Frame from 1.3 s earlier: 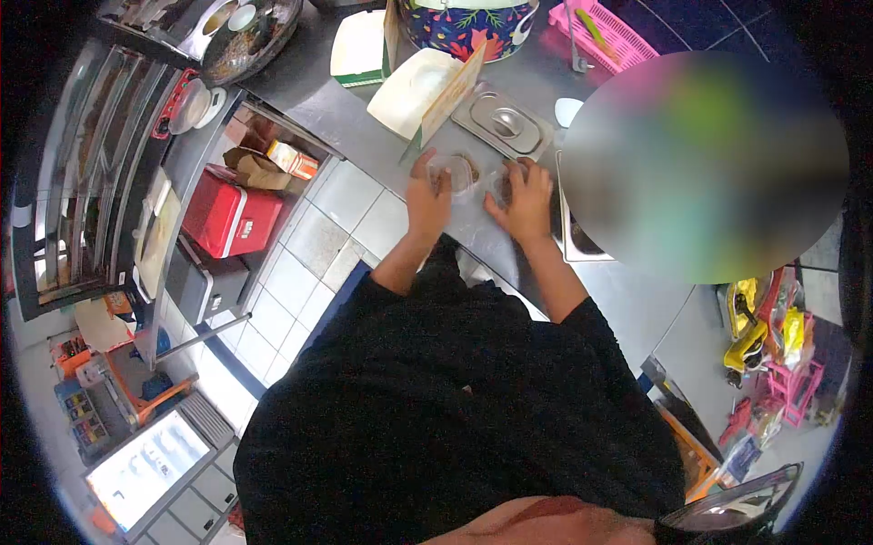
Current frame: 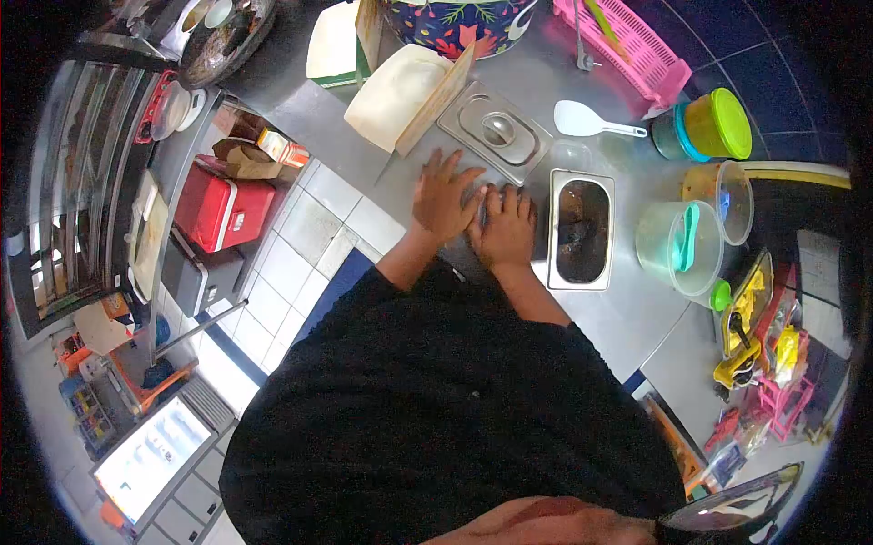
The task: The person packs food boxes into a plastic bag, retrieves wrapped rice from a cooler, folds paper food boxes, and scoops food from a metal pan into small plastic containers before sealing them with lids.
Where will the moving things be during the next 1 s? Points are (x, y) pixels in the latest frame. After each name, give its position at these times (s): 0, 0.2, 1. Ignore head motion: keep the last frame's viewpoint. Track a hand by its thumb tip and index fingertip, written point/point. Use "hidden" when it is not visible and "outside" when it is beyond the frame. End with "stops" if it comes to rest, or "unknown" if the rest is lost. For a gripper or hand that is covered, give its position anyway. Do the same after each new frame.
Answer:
left hand: (482, 190)/(480, 169) (484, 193)/(482, 172) (460, 216)/(458, 191)

